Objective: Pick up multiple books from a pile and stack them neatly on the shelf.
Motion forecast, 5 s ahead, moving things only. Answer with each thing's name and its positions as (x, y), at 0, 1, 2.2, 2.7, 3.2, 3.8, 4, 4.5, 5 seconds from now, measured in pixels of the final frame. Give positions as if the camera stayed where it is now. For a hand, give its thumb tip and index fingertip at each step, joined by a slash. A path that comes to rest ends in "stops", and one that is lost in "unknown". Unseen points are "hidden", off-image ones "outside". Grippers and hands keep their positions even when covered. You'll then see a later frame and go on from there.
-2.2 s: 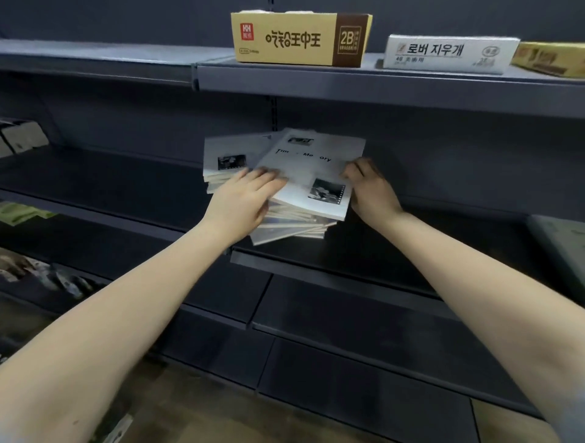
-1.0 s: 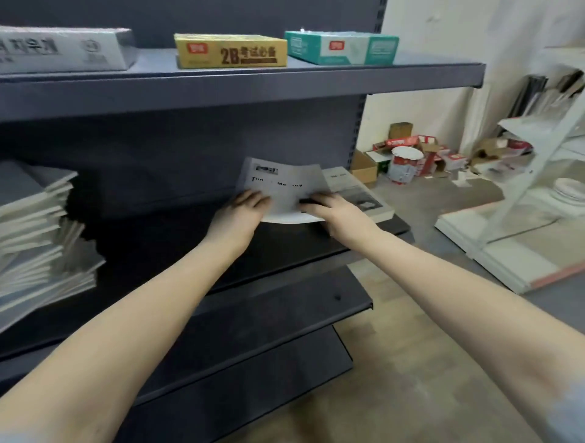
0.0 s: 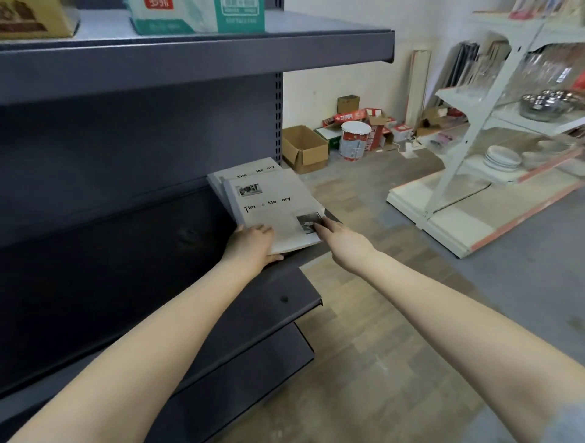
white notebook with two small photos: (276, 209) (265, 193) (265, 195) (257, 187) stops
left hand: (283, 253)/(269, 232) (276, 228)/(261, 205) (275, 231)/(259, 205) (211, 259)/(188, 210) outside unknown
right hand: (339, 241)/(316, 218) (311, 216)/(298, 195) (315, 217)/(298, 197) (257, 217)/(233, 191) outside outside outside outside outside

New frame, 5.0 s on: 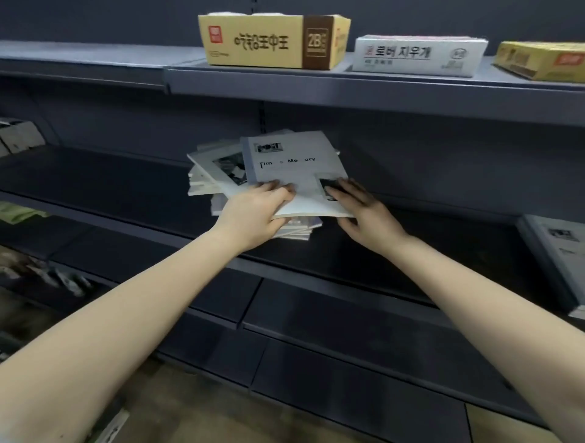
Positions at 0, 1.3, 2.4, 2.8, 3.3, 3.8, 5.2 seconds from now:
white notebook with two small photos: (295, 173) outside outside outside outside outside outside
left hand: (284, 215)/(288, 192) outside outside outside outside outside (323, 236)/(318, 197)
right hand: (339, 216)/(331, 187) outside outside outside outside outside (374, 222)/(363, 214)

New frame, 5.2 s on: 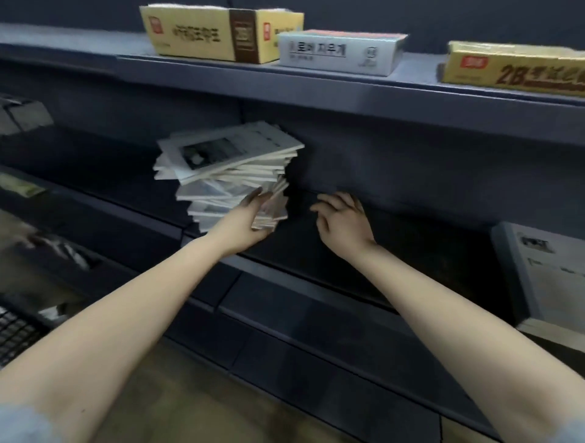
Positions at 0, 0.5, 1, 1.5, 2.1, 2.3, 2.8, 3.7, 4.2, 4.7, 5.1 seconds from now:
white notebook with large landscape photo: (232, 149) (232, 149) (225, 148) (251, 154) (332, 172) (393, 197) (544, 288) (584, 308) (576, 288) (563, 281) (563, 279)
left hand: (271, 227)/(271, 189) (152, 229)/(146, 192) (171, 206)/(163, 168) (237, 184)/(241, 164) (282, 205)/(313, 191) (335, 224)/(376, 210) (483, 284)/(542, 290) (572, 366)/(576, 324) outside/(577, 305) outside/(567, 299) (571, 334)/(550, 301)
right hand: (322, 217)/(315, 209) (191, 190)/(180, 159) (216, 181)/(194, 169) (307, 181)/(293, 166) (385, 209)/(356, 180) (451, 237)/(423, 203) outside outside outside outside outside

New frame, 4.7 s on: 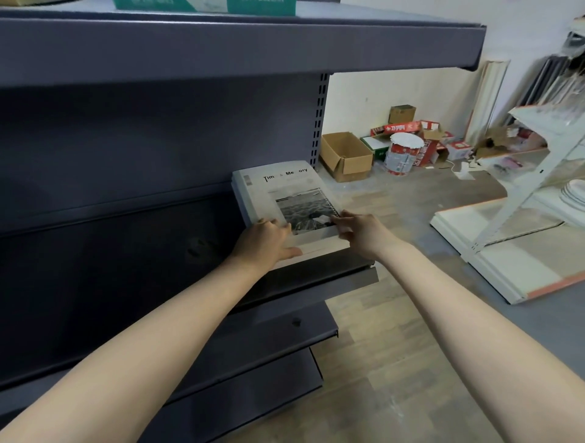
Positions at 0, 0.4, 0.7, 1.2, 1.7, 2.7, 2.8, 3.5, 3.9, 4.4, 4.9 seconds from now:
white notebook with large landscape photo: (291, 206) (292, 202) (292, 203) (269, 202) stops
white notebook with black corner photo: outside outside outside outside outside outside outside outside outside outside (245, 240)
left hand: (304, 247)/(288, 223) (297, 252)/(280, 232) (302, 246)/(287, 220) (261, 260)/(250, 211) (76, 297)/(75, 248) unknown
right hand: (346, 231)/(330, 212) (343, 231)/(328, 213) (342, 233)/(330, 217) (332, 253)/(327, 211) (182, 282)/(155, 247) outside outside outside outside (128, 281)/(73, 263) (302, 278)/(268, 247)

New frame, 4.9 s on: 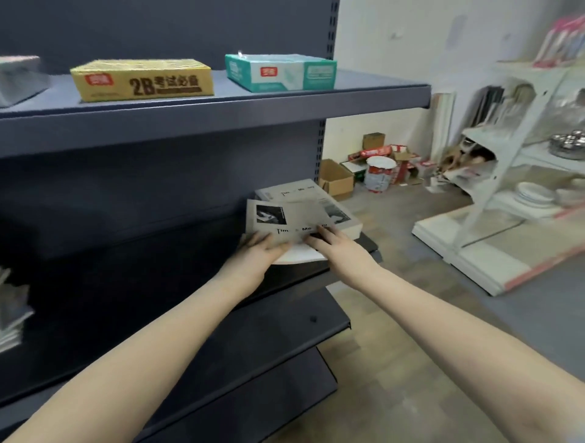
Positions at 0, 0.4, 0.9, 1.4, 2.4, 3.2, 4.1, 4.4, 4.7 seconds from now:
white notebook with black corner photo: (291, 229) (320, 231) (318, 221) (315, 212) (311, 208) (305, 208) stops
left hand: (251, 259)/(290, 233) (296, 265)/(321, 243) (326, 264)/(312, 227) (328, 240)/(310, 220) (318, 237)/(305, 215) (242, 268)/(212, 243) outside outside outside
right hand: (334, 253)/(306, 234) (365, 274)/(360, 247) (356, 249)/(344, 232) (354, 235)/(338, 221) (343, 226)/(336, 217) (296, 242)/(287, 220) (69, 332)/(35, 308) outside outside

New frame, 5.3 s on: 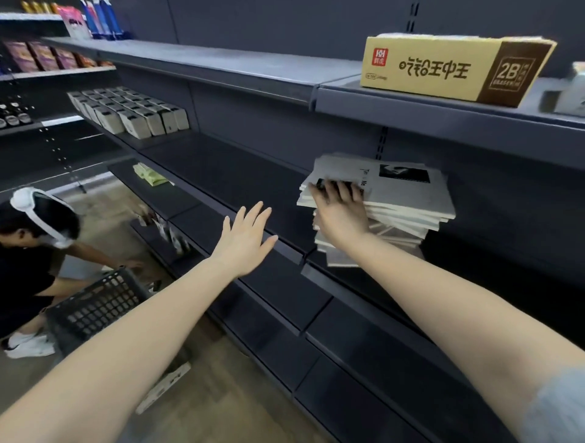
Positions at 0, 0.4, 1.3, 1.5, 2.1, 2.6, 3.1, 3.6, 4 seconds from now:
white notebook with black corner photo: (379, 187) (384, 186) (436, 235) (466, 253) outside outside outside outside outside
left hand: (274, 234)/(266, 205) (296, 219)/(290, 188) (396, 281)/(428, 258) (407, 296)/(464, 285) outside outside outside outside outside
right hand: (321, 212)/(312, 180) (344, 245)/(329, 214) (503, 307)/(468, 268) (558, 336)/(506, 292) outside outside outside outside outside

